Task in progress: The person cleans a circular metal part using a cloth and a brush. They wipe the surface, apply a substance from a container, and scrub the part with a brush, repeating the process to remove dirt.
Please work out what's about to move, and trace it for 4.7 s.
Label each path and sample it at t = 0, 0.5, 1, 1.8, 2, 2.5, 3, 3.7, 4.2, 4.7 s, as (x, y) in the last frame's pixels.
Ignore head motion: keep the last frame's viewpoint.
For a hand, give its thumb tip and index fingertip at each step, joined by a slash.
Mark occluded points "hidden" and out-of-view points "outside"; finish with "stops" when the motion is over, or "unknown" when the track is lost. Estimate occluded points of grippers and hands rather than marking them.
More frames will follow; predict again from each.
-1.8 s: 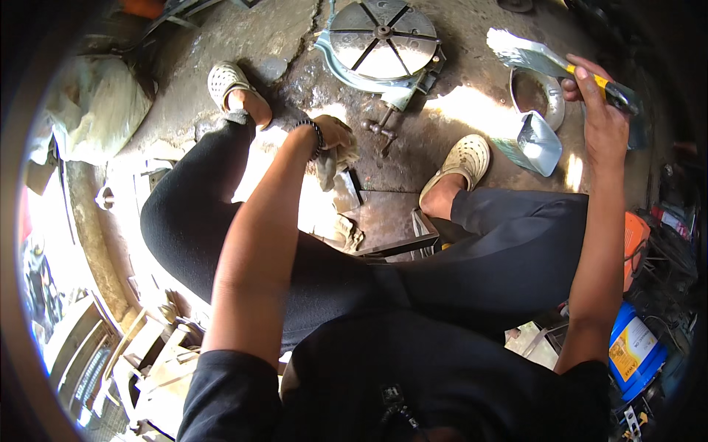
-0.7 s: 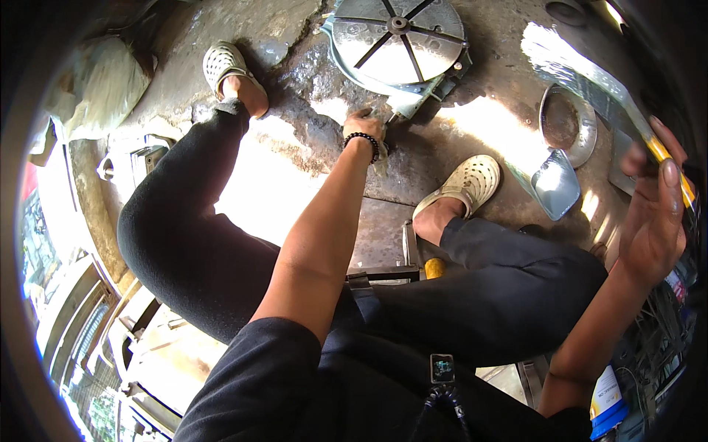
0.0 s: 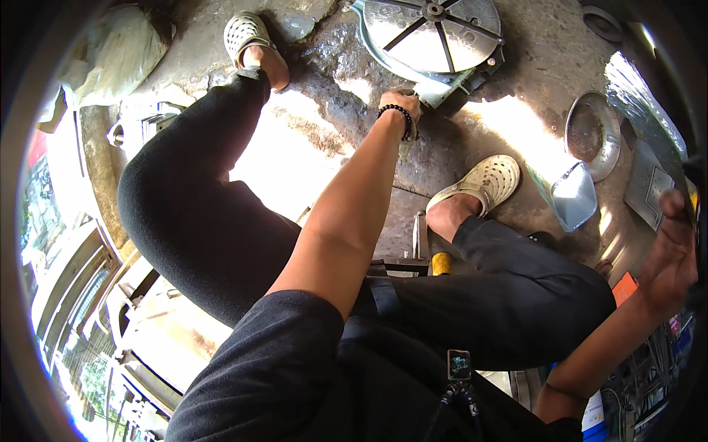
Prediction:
paintbrush with yellow and black handle: (670, 135) (669, 126) (665, 128) (673, 120) (667, 107) (682, 133) (684, 134) (694, 207) hidden hidden
dirty grey and black rag: (414, 115) (418, 120) (422, 124) (406, 115) (406, 119) hidden hidden (397, 184) (392, 78) (397, 7)
left hand: (412, 108)/(420, 99) (423, 111)/(417, 95) (423, 116)/(420, 98) (408, 128)/(413, 118) (400, 127)/(394, 121) (426, 154)/(415, 149) (426, 174)/(416, 164) (422, 162)/(412, 150) (359, 61)/(347, 65) (391, 4)/outside

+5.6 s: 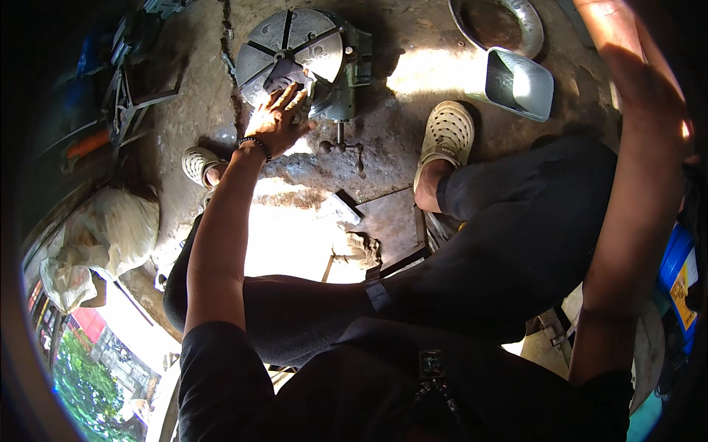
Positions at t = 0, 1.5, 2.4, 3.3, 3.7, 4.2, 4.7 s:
paintbrush with yellow and black handle: hidden hidden hidden (510, 75) (514, 74) (527, 78) (527, 78)
dirty grey and black rag: (287, 84) (297, 92) (170, 166) (217, 150) (227, 150) (283, 179) (305, 195)
left hand: (306, 125)/(302, 90) (296, 110)/(300, 97) (173, 167)/(152, 151) (192, 158)/(179, 142) (214, 154)/(202, 139) (280, 183)/(287, 168) (291, 177)/(295, 149)

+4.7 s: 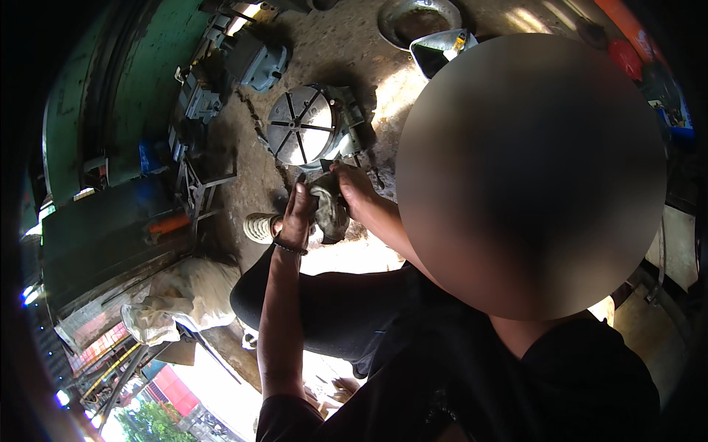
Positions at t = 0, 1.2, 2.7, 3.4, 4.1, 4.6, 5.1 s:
dirty grey and black rag: (327, 206) (344, 149) (322, 164) (324, 173) (342, 146) (343, 136) (335, 153)
left hand: (306, 187)/(313, 176) (342, 152)/(337, 145) (312, 156)/(312, 151) (319, 151)/(322, 160) (333, 153)/(338, 150) (336, 156)/(342, 153) (323, 168)/(335, 165)
right hand: (331, 166)/(326, 174) (351, 134)/(348, 135) (324, 159)/(319, 153) (326, 153)/(323, 156) (344, 132)/(344, 136) (341, 129)/(343, 131) (330, 141)/(332, 138)

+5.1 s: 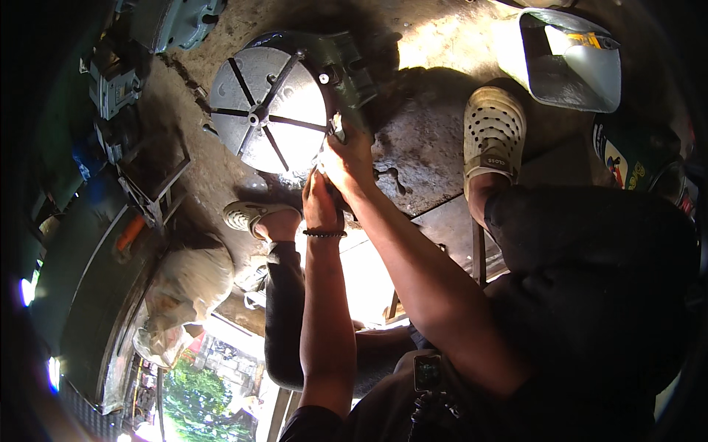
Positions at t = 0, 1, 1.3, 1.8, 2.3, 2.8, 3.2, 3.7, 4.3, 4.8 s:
dirty grey and black rag: (332, 149) (329, 163) (327, 171) (330, 155) (325, 159) (322, 167) (321, 212) (321, 259) (357, 280) (376, 289)
left hand: (315, 169)/(330, 158) (309, 179)/(328, 173) (308, 182)/(325, 181) (316, 173)/(327, 169) (306, 169)/(324, 166) (306, 178)/(316, 186) (307, 208)/(318, 206) (299, 238)/(305, 225) (307, 271)/(297, 259) (328, 285)/(317, 267)
right hand: (324, 138)/(326, 131) (323, 149)/(320, 145) (324, 152)/(319, 150) (336, 140)/(330, 144) (326, 135)/(327, 138) (322, 146)/(321, 146) (321, 185)/(319, 193) (298, 222)/(298, 231) (326, 302)/(330, 281) (344, 312)/(344, 287)

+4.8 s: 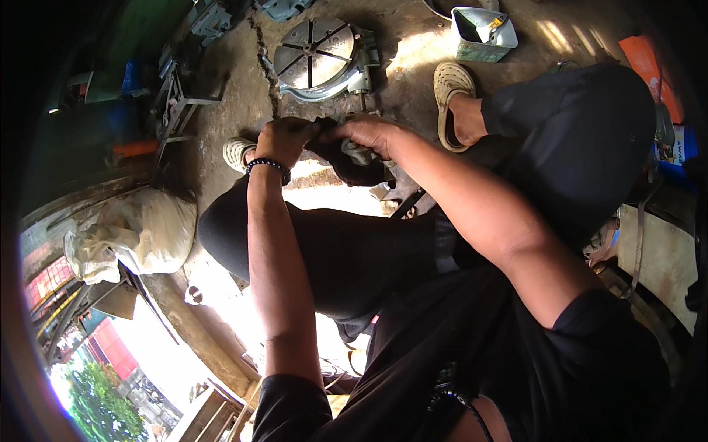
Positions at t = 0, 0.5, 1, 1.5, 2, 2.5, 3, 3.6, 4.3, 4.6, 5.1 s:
dirty grey and black rag: (352, 155) (362, 158) (370, 159) outside outside outside outside outside (342, 51) (342, 72) (305, 59)
left hand: (315, 126)/(307, 127) (306, 121)/(293, 114) (309, 122)/(298, 118) (312, 126)/(304, 125) (328, 67)/(326, 78) (406, 123)/(396, 128) (388, 29)/(323, 10) (388, 30)/(368, 26) (348, 68)/(339, 65) (352, 81)/(338, 81) (318, 62)/(301, 66)
right hand: (320, 142)/(324, 144) (334, 145)/(347, 143) (344, 139)/(352, 143) (337, 4)/(339, 7) outside outside outside outside outside (501, 8)/(510, 4) (509, 31)/(515, 26)

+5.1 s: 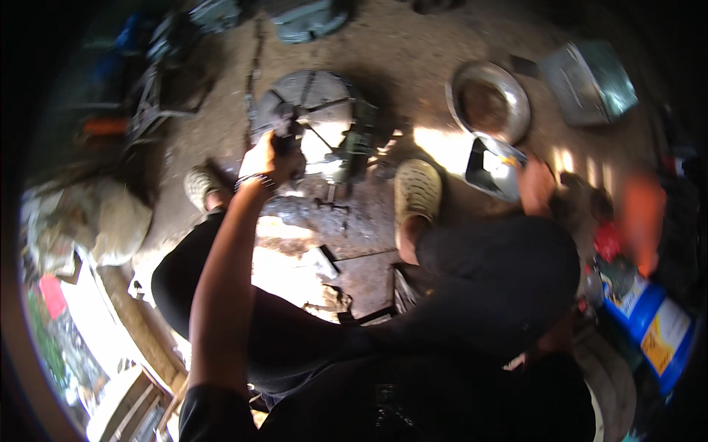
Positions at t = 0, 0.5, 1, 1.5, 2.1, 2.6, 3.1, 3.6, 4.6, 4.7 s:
paintbrush with yellow and black handle: (508, 162) (491, 164) (502, 164) (534, 177) (543, 183) (552, 196) (535, 209) (531, 206) (546, 187) (543, 189)
dirty grey and black rag: (288, 135) (314, 114) (290, 106) stops
open rectangular metal tin: (493, 169) (493, 169) (493, 169) (493, 169) (490, 188) (491, 194) (491, 186) (494, 186) (490, 181) (485, 180)
left hand: (299, 147)/(282, 137) (313, 132)/(303, 114) (292, 107)/(268, 102) (419, 174)/(413, 113) (430, 190)/(439, 167) (407, 202)/(407, 191) (391, 187)/(400, 178) (390, 169)/(403, 172) (402, 162)/(410, 170) (402, 160)/(409, 170)
right hand: (518, 165)/(528, 161) (486, 163)/(490, 155) (504, 165)/(507, 162) (541, 180)/(541, 178) (554, 188)/(554, 185) (564, 205)/(565, 201) (541, 226)/(541, 216) (541, 238)/(535, 216) (563, 187)/(561, 189) (558, 184)/(556, 188)

